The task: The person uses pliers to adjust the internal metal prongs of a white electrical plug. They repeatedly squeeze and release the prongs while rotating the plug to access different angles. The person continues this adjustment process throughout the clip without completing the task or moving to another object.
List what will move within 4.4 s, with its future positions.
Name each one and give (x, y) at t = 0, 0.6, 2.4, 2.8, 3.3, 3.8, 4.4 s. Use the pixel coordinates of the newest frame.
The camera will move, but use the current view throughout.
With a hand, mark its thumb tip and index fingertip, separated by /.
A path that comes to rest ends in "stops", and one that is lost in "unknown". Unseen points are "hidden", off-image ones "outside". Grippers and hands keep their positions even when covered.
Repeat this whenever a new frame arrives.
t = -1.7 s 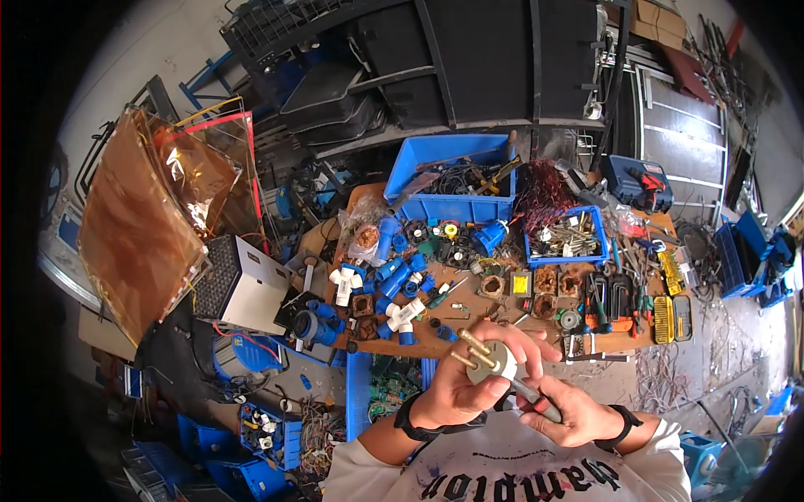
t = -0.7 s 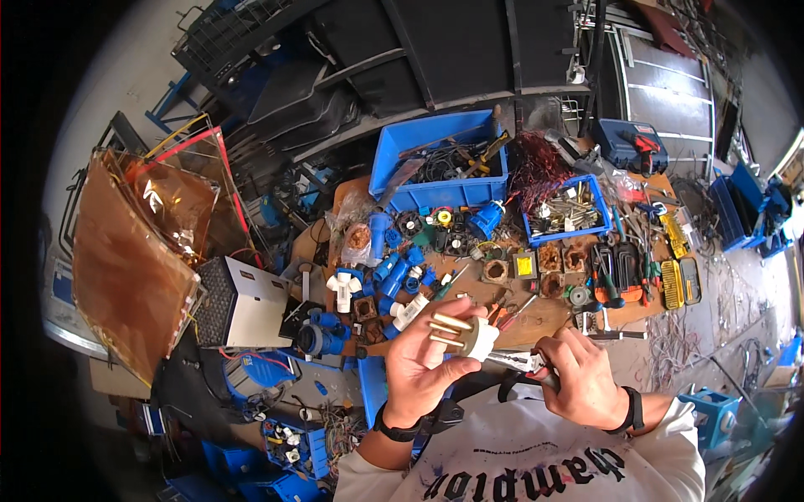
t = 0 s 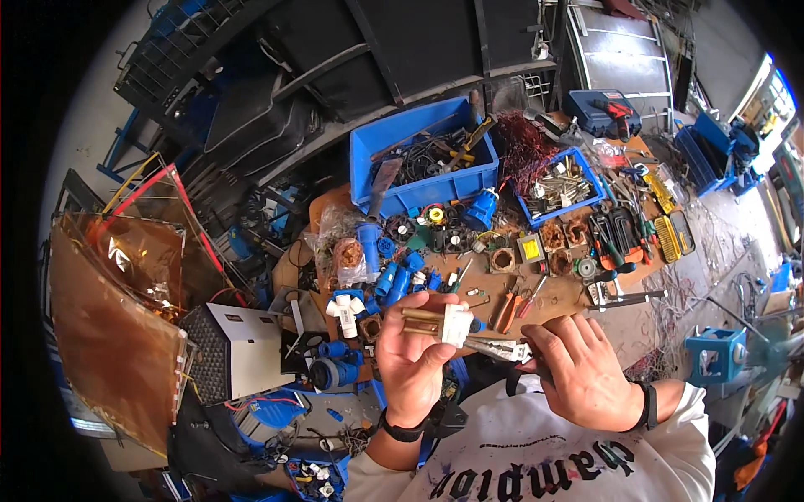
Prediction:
white plug insert with brass prongs: (454, 325) (418, 303) (485, 369) (484, 365) (471, 371) (480, 379) (494, 374)
red and grey needle-nose pliers: (518, 351) (523, 341) (528, 326) (530, 320) (527, 342) (527, 348) (537, 350)
left hand: (452, 346)/(420, 288) (375, 312)/(419, 287) (448, 321)/(524, 321) (461, 330)/(524, 330) (476, 347)/(522, 365) (471, 351)/(524, 358) (487, 381)/(483, 364)
right hand: (539, 365)/(530, 330) (529, 381)/(521, 332) (510, 382)/(506, 325) (505, 377)/(501, 327) (505, 403)/(501, 336) (501, 407)/(504, 340) (502, 409)/(514, 335)

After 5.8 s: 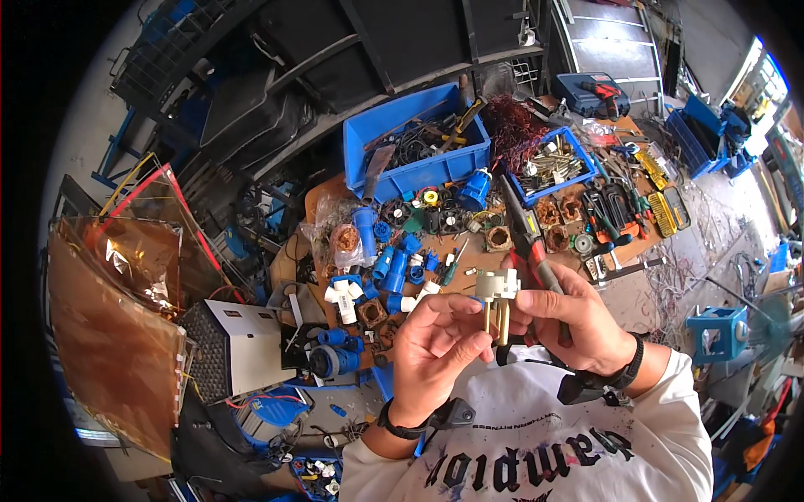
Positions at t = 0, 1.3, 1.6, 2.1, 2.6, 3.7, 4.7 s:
white plug insert with brass prongs: (496, 290) (484, 306) (481, 303) (483, 300) (505, 295) (666, 263) (681, 257)
red and grey needle-nose pliers: (531, 243) (514, 264) (514, 263) (513, 262) (537, 253) (680, 213) (699, 209)
left hand: (485, 337)/(472, 307) (492, 358)/(460, 288) (486, 356)/(463, 287) (487, 348)/(463, 283) (524, 350)/(492, 274) (662, 297)/(675, 250) (660, 269)/(688, 257)
right hand: (522, 294)/(507, 270) (511, 298)/(499, 295) (511, 295)/(497, 290) (510, 295)/(497, 291) (528, 295)/(517, 280) (679, 265)/(665, 230) (692, 262)/(682, 223)

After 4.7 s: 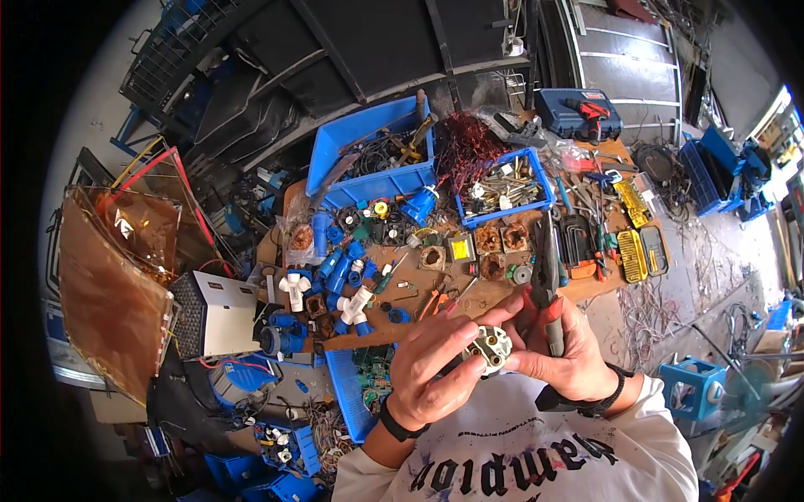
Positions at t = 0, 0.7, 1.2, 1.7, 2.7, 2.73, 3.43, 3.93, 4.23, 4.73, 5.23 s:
white plug insert with brass prongs: (487, 348) (493, 357) (495, 376) (492, 383) (461, 394) (458, 394) (460, 358) (445, 343) (435, 344) (434, 357) (423, 351)
red and grey needle-nose pliers: (548, 294) (558, 308) (562, 337) (563, 341) (534, 339) (534, 337) (548, 304) (550, 280) (531, 298) (518, 321) (507, 341)
left hand: (480, 348)/(481, 354) (507, 376)/(473, 346) (506, 381)/(488, 354) (494, 381)/(484, 372) (477, 403)/(448, 382) (478, 403)/(443, 378) (452, 376)/(466, 326) (407, 337)/(466, 318) (394, 335)/(460, 326) (388, 357)/(453, 330) (403, 364)/(434, 321)
right hand: (500, 359)/(501, 309) (508, 372)/(513, 324) (511, 389)/(523, 342) (511, 397)/(522, 347) (491, 410)/(493, 344) (492, 406)/(494, 342) (509, 355)/(515, 317) (519, 341)/(527, 286) (520, 355)/(518, 299) (520, 369)/(505, 327) (514, 379)/(495, 340)

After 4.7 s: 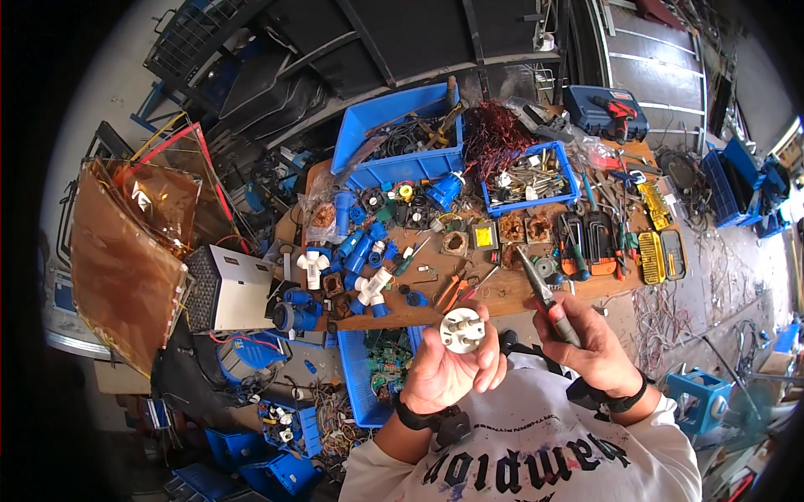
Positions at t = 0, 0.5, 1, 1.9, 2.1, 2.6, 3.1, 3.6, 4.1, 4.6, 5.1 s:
white plug insert with brass prongs: (462, 330) (452, 323) (458, 320) (451, 335) (451, 335) (451, 336) (452, 336) (451, 339) (447, 359) (448, 365) (449, 344)
red and grey needle-nose pliers: (546, 301) (533, 322) (524, 329) (509, 347) (509, 350) (509, 349) (507, 351) (506, 354) (509, 364) (506, 366) (511, 356)
left hand: (415, 328)/(483, 304) (432, 335)/(464, 294) (442, 328)/(467, 293) (451, 341)/(464, 320) (450, 339)/(466, 320) (453, 338)/(468, 322) (454, 339)/(468, 324) (452, 346)/(466, 326) (443, 386)/(456, 334) (445, 388)/(459, 334) (447, 361)/(455, 324)
right hand: (546, 350)/(533, 306) (538, 361)/(522, 320) (543, 366)/(517, 318) (512, 369)/(508, 338) (510, 372)/(506, 342) (513, 372)/(509, 342) (512, 373)/(509, 342) (513, 378)/(507, 344) (522, 384)/(511, 350) (517, 388)/(506, 352) (515, 381)/(506, 345)

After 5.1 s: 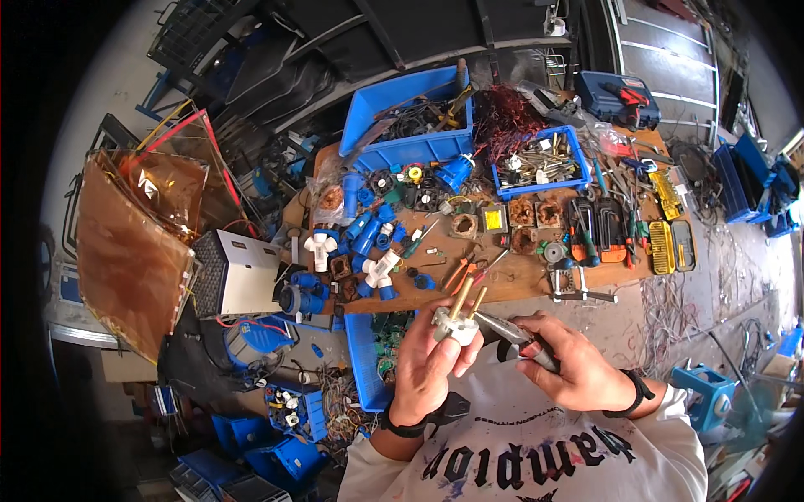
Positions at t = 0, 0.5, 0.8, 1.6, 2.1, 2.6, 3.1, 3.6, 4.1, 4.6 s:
white plug insert with brass prongs: (456, 324) (457, 308) (439, 298) (336, 273) (304, 275) (301, 271) (300, 282) (305, 285) (295, 292) (298, 299)
red and grey needle-nose pliers: (520, 339) (531, 327) (524, 322) (413, 318) (373, 318) (363, 317) (370, 329) (369, 337) (349, 343) (354, 344)
left hand: (454, 341)/(463, 303) (473, 325)/(455, 290) (458, 312)/(433, 274) (353, 289)/(331, 248) (316, 292)/(301, 248) (311, 290)/(298, 245) (319, 305)/(297, 253) (319, 315)/(312, 261) (301, 325)/(310, 271) (315, 326)/(305, 274)
right hand: (524, 366)/(515, 327) (535, 360)/(528, 320) (531, 351)/(519, 310) (424, 345)/(411, 300) (377, 345)/(372, 304) (361, 338)/(363, 303) (366, 349)/(372, 317) (364, 360)/(369, 325) (350, 368)/(348, 331) (352, 369)/(357, 332)

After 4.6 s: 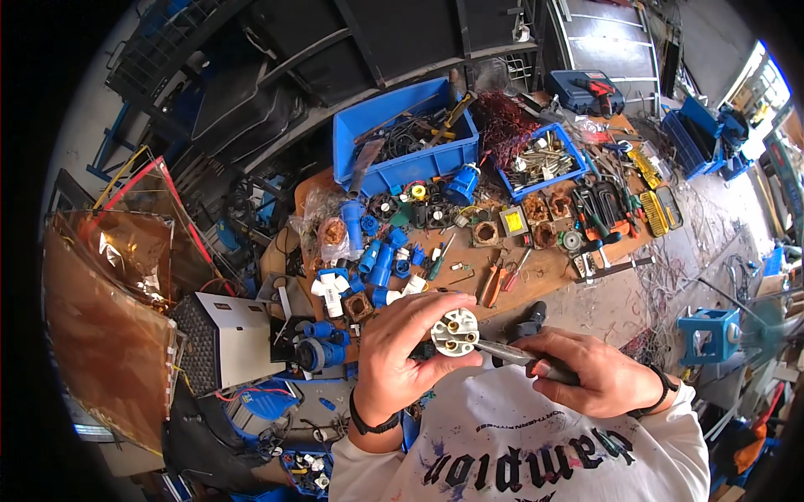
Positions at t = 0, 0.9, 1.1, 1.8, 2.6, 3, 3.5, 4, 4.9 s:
white plug insert with brass prongs: (455, 333) (453, 334) (444, 337) (452, 351) (452, 350) (452, 352) (447, 352) (452, 351) (459, 341)
red and grey needle-nose pliers: (528, 360) (525, 368) (524, 364) (525, 354) (527, 362) (525, 360) (526, 361) (524, 351) (523, 331)
left hand: (485, 358)/(465, 296) (479, 363)/(464, 298) (473, 372)/(458, 302) (477, 377)/(470, 326) (480, 373)/(465, 320) (478, 376)/(464, 320) (474, 370)/(459, 318) (475, 366)/(466, 315) (471, 350)/(464, 309)
right hand: (540, 386)/(521, 347) (534, 395)/(512, 379) (538, 385)/(519, 348) (544, 375)/(529, 336) (528, 387)/(521, 353) (534, 389)/(522, 347) (540, 385)/(523, 344) (542, 373)/(529, 332) (533, 343)/(540, 322)

